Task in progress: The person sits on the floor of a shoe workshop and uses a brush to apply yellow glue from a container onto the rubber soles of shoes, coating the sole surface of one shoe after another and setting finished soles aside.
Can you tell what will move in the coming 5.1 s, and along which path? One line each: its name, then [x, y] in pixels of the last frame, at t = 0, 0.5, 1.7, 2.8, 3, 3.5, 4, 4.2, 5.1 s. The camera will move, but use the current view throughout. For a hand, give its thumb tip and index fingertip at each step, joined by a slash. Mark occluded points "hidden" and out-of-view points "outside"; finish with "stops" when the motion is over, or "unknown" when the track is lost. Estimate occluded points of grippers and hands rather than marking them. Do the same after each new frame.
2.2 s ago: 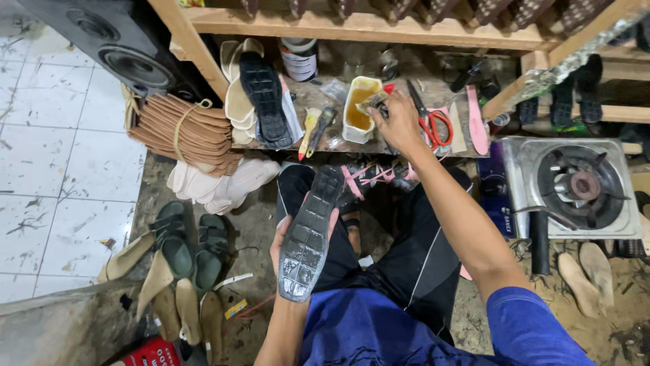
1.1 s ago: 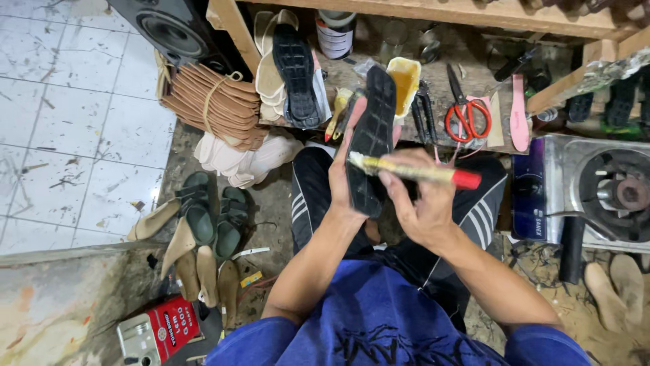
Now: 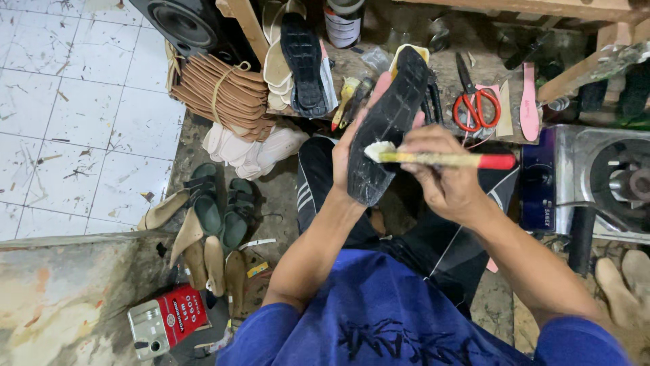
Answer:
glue brush with red-tipped handle: [441, 159] [444, 212] [431, 133] [436, 78] [473, 63] [439, 135] [468, 144] [425, 198] [467, 151]
black rubber sole: [388, 126] [383, 121] [333, 128] [331, 168] [349, 160] [373, 155] [371, 158] [369, 155] [379, 156]
left hand: [361, 110]/[383, 77] [359, 104]/[390, 67] [301, 118]/[326, 84] [318, 160]/[323, 125] [336, 156]/[341, 114] [325, 147]/[368, 113] [302, 142]/[373, 122] [301, 138]/[372, 120] [327, 136]/[388, 129]
right hand: [407, 171]/[403, 157] [409, 203]/[403, 188] [438, 136]/[410, 124] [426, 92]/[440, 91] [460, 80]/[453, 71] [403, 147]/[405, 132] [427, 147]/[420, 139] [417, 192]/[405, 177] [423, 159]/[427, 145]

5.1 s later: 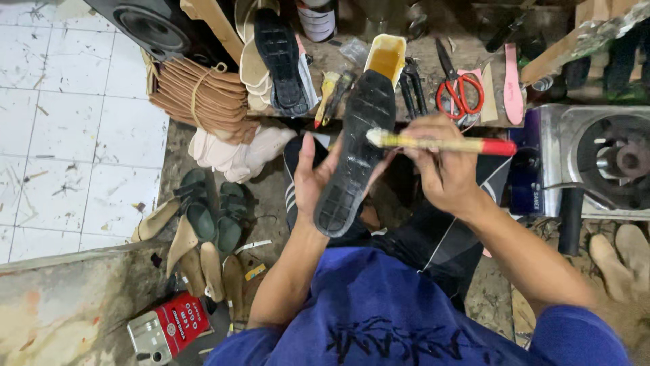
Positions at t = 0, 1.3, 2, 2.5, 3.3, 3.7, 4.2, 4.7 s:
glue brush with red-tipped handle: [441, 143] [440, 192] [391, 220] [400, 220] [606, 293] [629, 307] [563, 196] [422, 68]
black rubber sole: [356, 153] [365, 123] [369, 96] [365, 77] [537, 145] [556, 145] [568, 136] [568, 136]
left hand: [302, 136]/[364, 124] [303, 115]/[373, 103] [305, 102]/[359, 69] [308, 104]/[347, 59] [520, 121]/[526, 119] [538, 159]/[537, 138] [315, 105]/[299, 85] [283, 91]/[256, 72]
right hand: [399, 153]/[400, 140] [396, 195]/[394, 174] [387, 220]/[390, 204] [390, 205]/[391, 196] [587, 276]/[594, 269] [616, 294]/[619, 287] [544, 192]/[550, 183] [409, 80]/[411, 71]

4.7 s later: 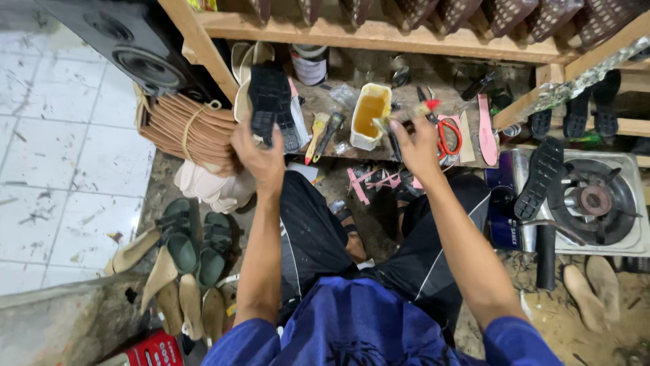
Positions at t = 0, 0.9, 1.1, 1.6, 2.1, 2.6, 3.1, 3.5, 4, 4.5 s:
glue brush with red-tipped handle: [406, 115] [395, 109] [395, 110] [395, 110] [338, 95] [329, 93] [321, 86] [397, 95] [375, 112] [429, 121]
black rubber sole: [265, 105] [268, 133] [266, 134] [273, 109] [269, 128] [199, 162] [265, 246] [257, 228] [285, 223] [310, 176]
left hand: [276, 131]/[250, 114] [279, 163]/[267, 170] [266, 161]/[251, 166] [233, 137]/[233, 134] [254, 131]/[242, 137] [141, 198]/[149, 178] [228, 225]/[240, 209] [228, 213]/[248, 193] [272, 219]/[272, 184] [283, 172]/[290, 144]
right hand: [395, 125]/[397, 117] [382, 117]/[385, 113] [383, 119]/[387, 117] [380, 114]/[384, 111] [298, 114]/[343, 85] [290, 126]/[330, 90] [306, 110]/[328, 74] [376, 102]/[379, 93] [371, 129]/[384, 125] [402, 140]/[401, 134]

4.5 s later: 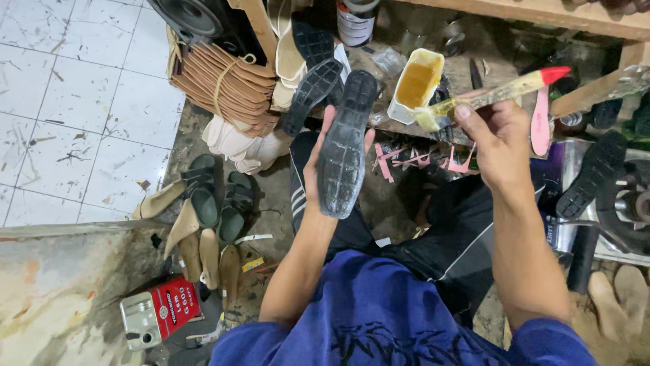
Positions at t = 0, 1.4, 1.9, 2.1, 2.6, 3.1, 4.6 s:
glue brush with red-tipped handle: [493, 97] [409, 204] [418, 187] [440, 161] [443, 143] [479, 127] [441, 79]
black rubber sole: [345, 144] [369, 134] [378, 131] [382, 136] [345, 125] [386, 164] [341, 176]
left hand: [320, 136]/[330, 108] [345, 117]/[363, 86] [354, 121]/[381, 87] [354, 118]/[386, 92] [304, 110]/[327, 77] [353, 151]/[384, 121] [310, 165]/[344, 146]
right hand: [457, 115]/[456, 109] [386, 211]/[379, 199] [403, 195]/[393, 187] [412, 178]/[406, 169] [447, 144]/[418, 132] [448, 134]/[446, 122] [427, 93]/[430, 86]

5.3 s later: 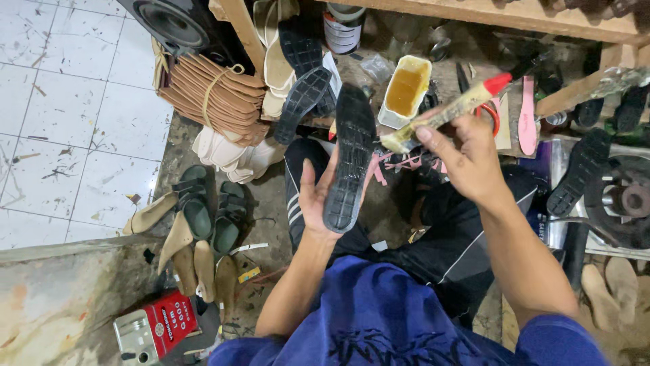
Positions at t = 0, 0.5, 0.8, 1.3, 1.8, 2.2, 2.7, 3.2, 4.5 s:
glue brush with red-tipped handle: [447, 112] [426, 163] [413, 184] [430, 216] [409, 209] [418, 264] [402, 251] [492, 181] [639, 225]
black rubber sole: [348, 158] [386, 153] [375, 157] [375, 171] [397, 164] [380, 176] [421, 149] [484, 182] outside
left hand: [304, 162]/[350, 138] [310, 157]/[369, 132] [300, 156]/[366, 122] [293, 144]/[374, 126] [320, 131]/[392, 111] [320, 127]/[379, 114] [330, 121]/[399, 101] [332, 130]/[417, 132] [304, 116]/[290, 87]
right hand: [424, 136]/[421, 128] [401, 166]/[399, 153] [390, 195]/[388, 184] [405, 213]/[394, 202] [389, 209]/[386, 195] [397, 243]/[388, 235] [393, 230]/[397, 216] [484, 179]/[487, 156] [635, 213]/[635, 207]

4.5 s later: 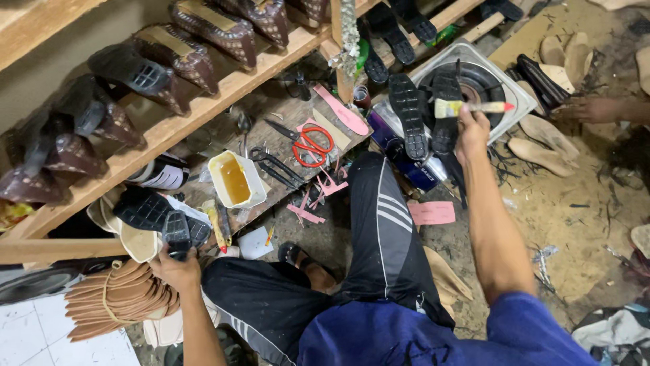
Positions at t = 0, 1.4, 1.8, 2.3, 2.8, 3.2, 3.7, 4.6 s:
glue brush with red-tipped handle: [473, 108] [228, 167] [239, 170] [240, 289] [234, 282] [253, 329] [251, 258] [257, 229]
black rubber sole: [446, 117] [395, 147] stops
black rubber sole: [177, 236] [230, 326] [178, 330] [145, 307] [151, 299] [154, 305] [150, 314] [131, 318]
left hand: [194, 245]/[161, 239] [229, 307]/[204, 307] [189, 322]/[181, 288] [167, 289]/[163, 251] [174, 278]/[172, 240] [172, 274]/[164, 241] [173, 277]/[168, 238] [128, 326]/[119, 280]
right hand: [462, 103]/[459, 99] [235, 180]/[241, 170] [236, 195]/[244, 184] [227, 300]/[214, 293] [230, 310]/[222, 306] [247, 330]/[225, 333] [251, 289]/[234, 291] [270, 229]/[252, 225]

